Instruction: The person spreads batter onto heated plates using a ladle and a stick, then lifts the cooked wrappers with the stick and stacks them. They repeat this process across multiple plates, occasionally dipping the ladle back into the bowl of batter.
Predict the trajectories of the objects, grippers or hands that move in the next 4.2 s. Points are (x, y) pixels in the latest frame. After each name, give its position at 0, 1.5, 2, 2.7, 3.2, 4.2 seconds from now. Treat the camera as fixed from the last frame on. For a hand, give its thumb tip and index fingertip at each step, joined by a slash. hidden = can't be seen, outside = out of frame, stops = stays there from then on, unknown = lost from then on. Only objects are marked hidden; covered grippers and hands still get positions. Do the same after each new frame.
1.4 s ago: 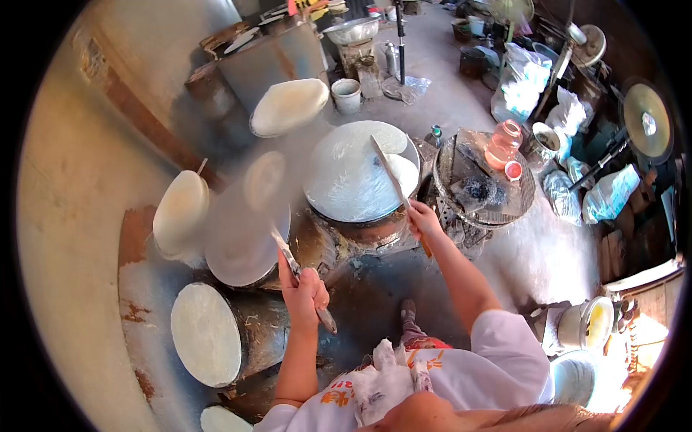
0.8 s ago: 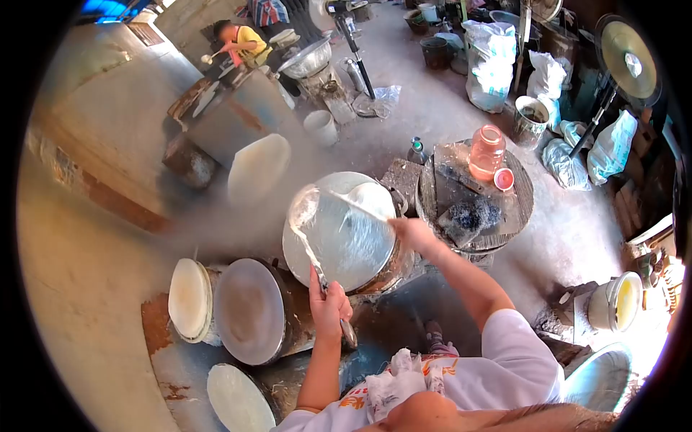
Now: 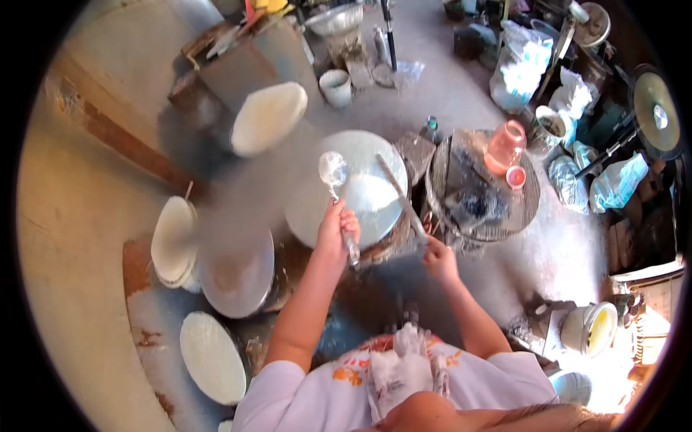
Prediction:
metal ladle: (339, 207) (207, 255) (186, 299) (187, 312) (188, 320) (241, 335)
long flat spreading stick: (407, 207) (242, 233) (220, 249) (218, 256) (228, 261) (255, 261)
left hand: (344, 205)/(340, 211) (212, 258)/(207, 250) (186, 300)/(192, 313) (191, 318)/(184, 311) (194, 322)/(186, 318) (259, 343)/(244, 342)
right hand: (426, 250)/(423, 240) (267, 257)/(259, 250) (245, 263)/(237, 258) (241, 238)/(232, 241) (245, 230)/(237, 235) (287, 237)/(276, 242)

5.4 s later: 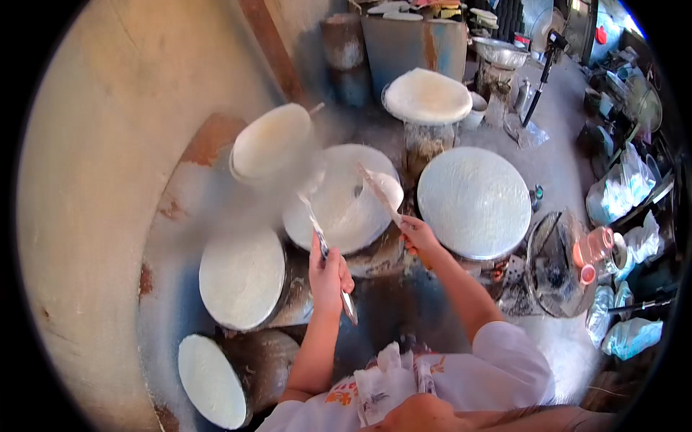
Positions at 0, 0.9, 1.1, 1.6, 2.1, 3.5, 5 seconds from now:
metal ladle: (319, 232) (351, 234) (353, 242) outside outside outside outside
long flat spreading stick: (389, 208) (392, 243) (358, 236) (262, 392) outside outside outside
left hand: (335, 251)/(316, 233) (354, 227)/(354, 235) (350, 238)/(350, 256) outside outside outside outside
right hand: (402, 227)/(398, 218) (406, 271)/(401, 266) (396, 262)/(392, 252) (302, 401)/(287, 390) outside outside outside

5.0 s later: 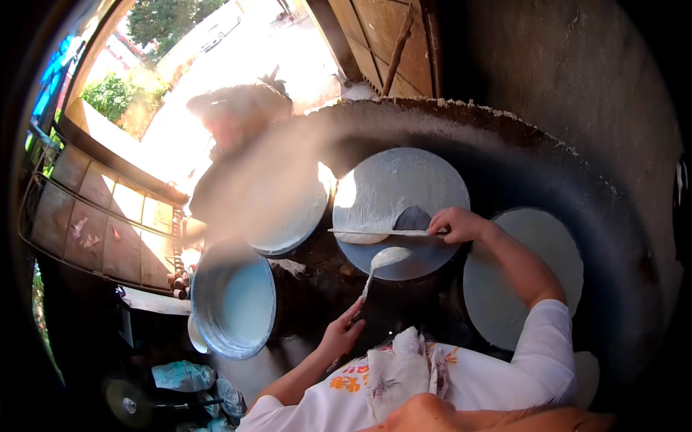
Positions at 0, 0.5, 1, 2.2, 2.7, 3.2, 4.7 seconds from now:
metal ladle: (367, 289) (334, 252) (239, 284) (308, 263) (374, 250) (360, 231) (269, 317)
long flat spreading stick: (389, 232) (406, 239) (325, 259) (379, 297) (439, 274) (425, 264) (280, 295)
left hand: (362, 323)/(359, 299) (327, 262)/(330, 270) (228, 296)/(220, 271) (301, 297)/(300, 265) (364, 283)/(373, 255) (355, 230)/(346, 241) (272, 316)/(277, 320)
right hand: (447, 238)/(431, 233) (452, 265)/(440, 257) (326, 272)/(330, 267) (393, 335)/(395, 324) (431, 308)/(438, 296) (433, 305)/(437, 293) (302, 335)/(303, 324)

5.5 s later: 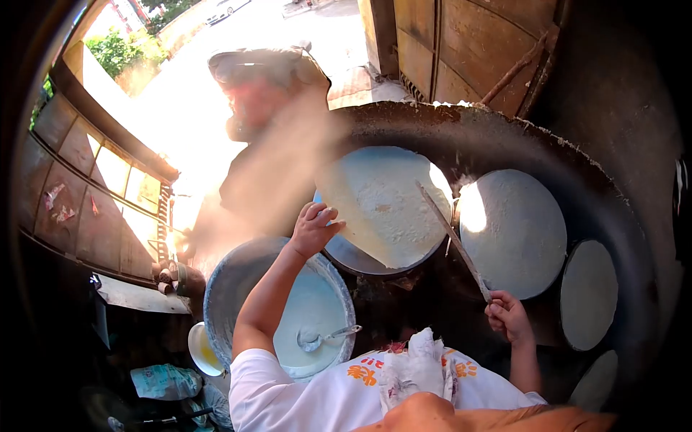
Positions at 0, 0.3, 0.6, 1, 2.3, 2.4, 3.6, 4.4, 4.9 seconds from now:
long flat spreading stick: (460, 248) (487, 249) (499, 206) (527, 200) hidden hidden (596, 425) hidden hidden
thin round cooked wrapper: (384, 205) (385, 206) (393, 192) (496, 198) hidden hidden hidden hidden hidden
thin round cooked wrapper: (595, 383) (595, 383) (595, 383) (595, 383) (595, 383) (595, 383) (586, 394) (595, 408) hidden
left hand: (336, 230)/(342, 228) (319, 196)/(303, 184) (343, 182)/(326, 151) (482, 245)/(502, 219) unknown
right hand: (491, 310)/(489, 298) (503, 302)/(501, 289) (525, 264)/(522, 252) (502, 253)/(503, 251) unknown

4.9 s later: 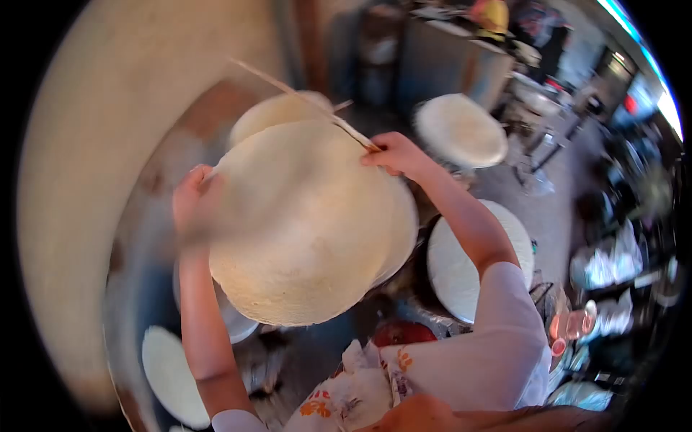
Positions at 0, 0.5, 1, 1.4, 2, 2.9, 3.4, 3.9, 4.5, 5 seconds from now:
long flat spreading stick: (311, 105) (527, 122) (515, 156) (474, 142) (429, 406) outside outside outside hidden hidden
thin round cooked wrapper: (303, 221) (467, 108) (455, 133) (455, 133) (455, 133) hidden hidden hidden hidden hidden
left hand: (215, 176)/(214, 181) (441, 118)/(444, 115) (550, 131)/(558, 122) (521, 245)/(530, 227) unknown
right hand: (364, 164)/(368, 161) (508, 141)/(504, 133) (504, 169)/(501, 164) (479, 241)/(469, 228) unknown

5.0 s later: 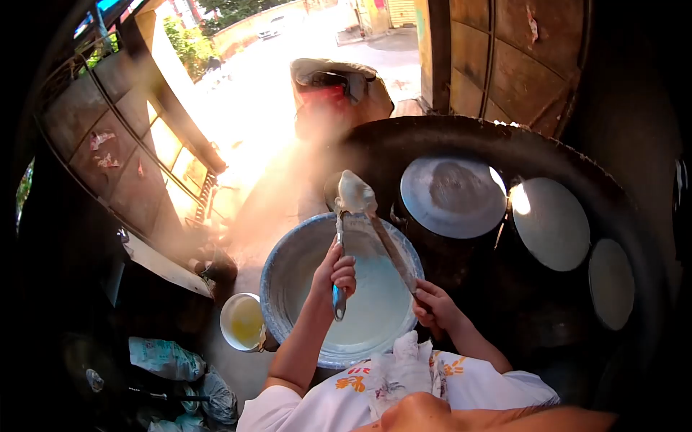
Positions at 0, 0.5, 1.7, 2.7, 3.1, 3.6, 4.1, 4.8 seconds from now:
metal ladle: (341, 238) (481, 188) (449, 167) (443, 189) (447, 196) (435, 204) (430, 201) (459, 189)
long flat spreading stick: (398, 262) (482, 242) (490, 183) (492, 177) (477, 178) (468, 179) (463, 168) (474, 197)
left hand: (336, 245)/(333, 262) (483, 180)/(475, 195) (449, 166)/(449, 165) (448, 192)/(453, 208) (462, 190)/(470, 210) (450, 203)/(461, 221) (444, 200)/(451, 216) (463, 186)/(467, 204)
right hand: (422, 292)/(410, 284) (483, 286)/(490, 269) (491, 218)/(490, 209) (503, 201)/(498, 193) (496, 193)/(491, 188) (494, 188)/(489, 184) (484, 188)/(478, 183) (508, 214)/(502, 209)

